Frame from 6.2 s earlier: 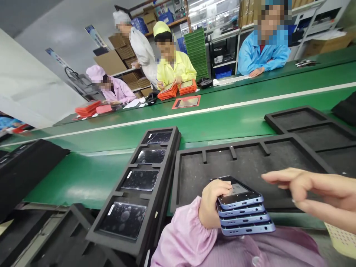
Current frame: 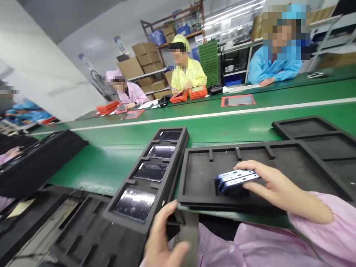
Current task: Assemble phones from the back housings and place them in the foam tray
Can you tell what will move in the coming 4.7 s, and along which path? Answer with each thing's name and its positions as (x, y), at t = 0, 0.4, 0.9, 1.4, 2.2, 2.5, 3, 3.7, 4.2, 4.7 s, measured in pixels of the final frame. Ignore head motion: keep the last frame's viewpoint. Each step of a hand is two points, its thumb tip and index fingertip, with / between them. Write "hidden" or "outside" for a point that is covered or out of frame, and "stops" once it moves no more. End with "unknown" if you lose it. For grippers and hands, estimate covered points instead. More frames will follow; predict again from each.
stack of blue phones: (236, 180) (243, 194) (243, 191) (234, 166) (233, 170) (233, 165) (232, 165) (233, 165) (233, 166) (242, 168)
right hand: (254, 190)/(243, 176) (259, 193)/(248, 171) (258, 195)/(249, 170) (251, 149)/(241, 142) (228, 146)/(226, 145) (229, 148)/(226, 145) (230, 150)/(225, 146) (229, 152)/(226, 146) (228, 156)/(225, 145) (234, 153)/(233, 139)

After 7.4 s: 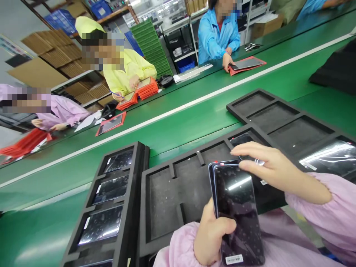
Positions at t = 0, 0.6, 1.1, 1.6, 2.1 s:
stack of blue phones: (236, 211) (224, 202) (218, 201) (205, 207) (224, 226)
blue phone with screen film: hidden hidden hidden (230, 173) (213, 163)
left hand: (234, 227)/(235, 203) (219, 208)/(224, 197) (205, 196)/(209, 188) (206, 213)/(205, 199) (225, 233)/(224, 212)
right hand: (237, 158)/(231, 155) (253, 248)/(235, 249) (219, 180)/(222, 178) (229, 162)/(232, 159) (231, 209)/(231, 216)

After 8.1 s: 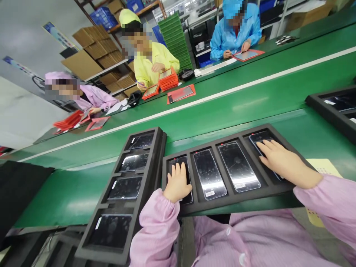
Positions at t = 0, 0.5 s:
blue phone with screen film: (180, 178) (166, 180)
blue phone with screen film: (270, 152) (284, 151)
left hand: (186, 185)/(182, 164) (163, 180)/(169, 172)
right hand: (264, 153)/(256, 146) (289, 145)/(286, 135)

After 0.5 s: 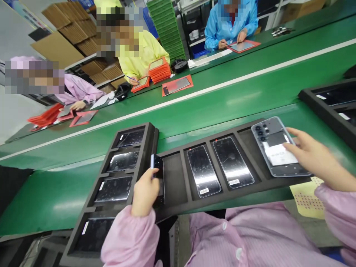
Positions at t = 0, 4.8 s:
blue phone with screen film: (158, 179) (175, 176)
left hand: (155, 180)/(161, 171) (169, 175)/(166, 169)

